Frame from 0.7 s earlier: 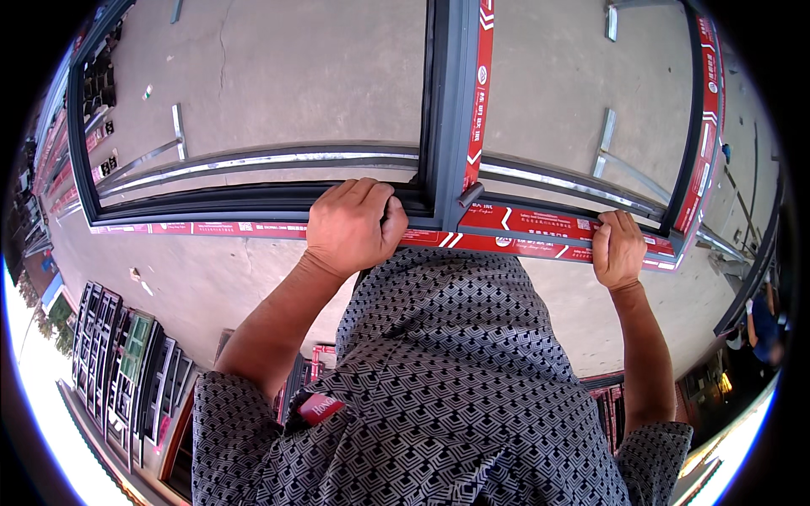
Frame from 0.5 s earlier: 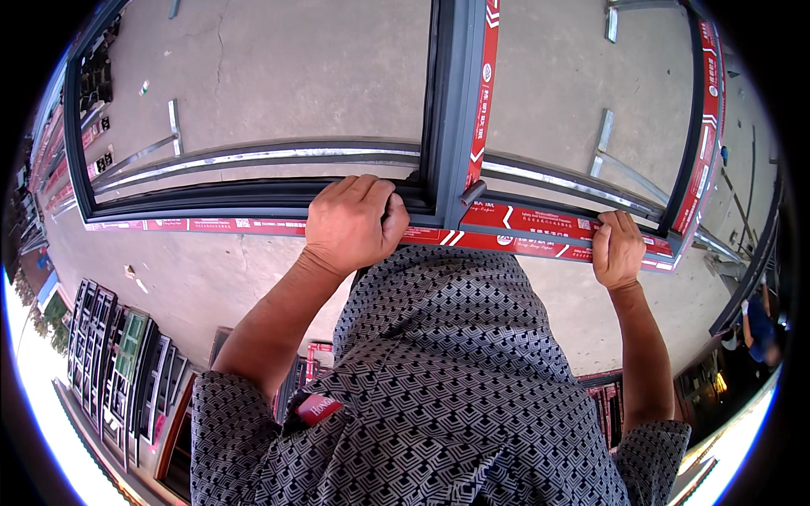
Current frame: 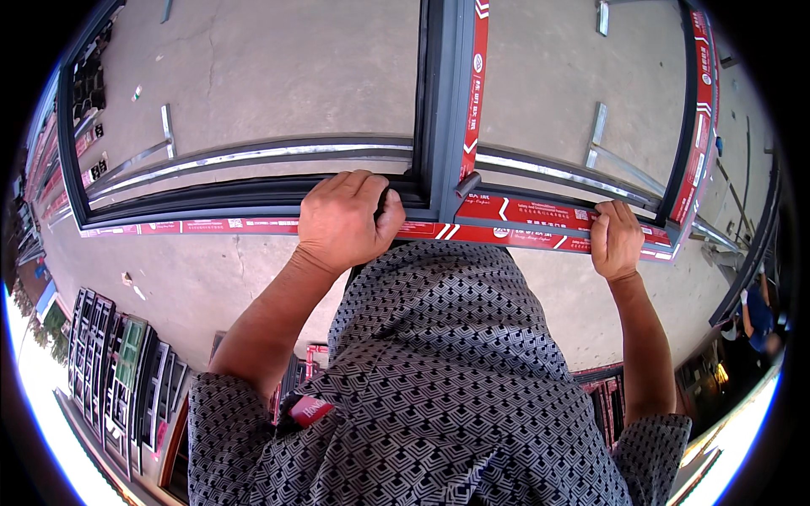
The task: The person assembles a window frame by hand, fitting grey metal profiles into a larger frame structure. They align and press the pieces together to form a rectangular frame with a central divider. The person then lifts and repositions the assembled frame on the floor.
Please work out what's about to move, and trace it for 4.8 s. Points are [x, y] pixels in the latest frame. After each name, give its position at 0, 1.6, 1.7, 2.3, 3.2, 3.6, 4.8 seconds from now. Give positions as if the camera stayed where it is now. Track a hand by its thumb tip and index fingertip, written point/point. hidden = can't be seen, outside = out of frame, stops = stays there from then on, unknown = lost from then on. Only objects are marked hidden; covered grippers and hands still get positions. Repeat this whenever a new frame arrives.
large grey window frame with red tape: [445, 61] outside outside outside outside stops
left hand: [387, 196]/[381, 188] [429, 219]/[400, 192] [432, 219]/[400, 192] [432, 222]/[397, 196] [436, 220]/[399, 194] [435, 217]/[394, 195] [422, 206]/[386, 184]
right hand: [602, 214]/[600, 210] [586, 214]/[589, 219] [585, 214]/[588, 219] [585, 216]/[588, 221] [585, 215]/[587, 219] [582, 213]/[585, 217] [580, 209]/[582, 210]

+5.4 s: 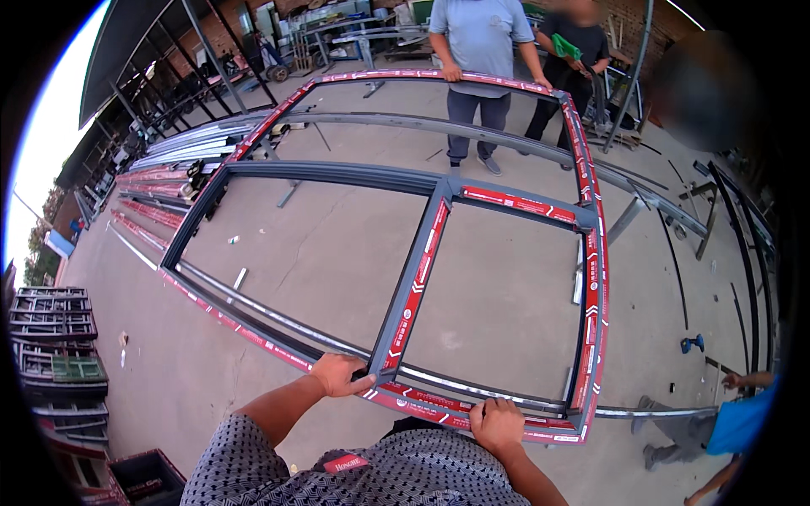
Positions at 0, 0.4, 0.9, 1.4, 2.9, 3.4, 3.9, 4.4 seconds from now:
large grey window frame with red tape: [432, 215] [439, 218] [439, 216] [443, 198] stops
left hand: [373, 380]/[359, 375] [372, 361]/[366, 358] [458, 447]/[464, 441] [480, 480]/[475, 479] unknown
right hand: [478, 410]/[486, 412] [489, 403]/[496, 410] [454, 415]/[455, 409] [448, 468]/[453, 461] [704, 480]/[702, 478] [731, 441]/[727, 442] [732, 410]/[728, 413] [730, 375]/[727, 378]

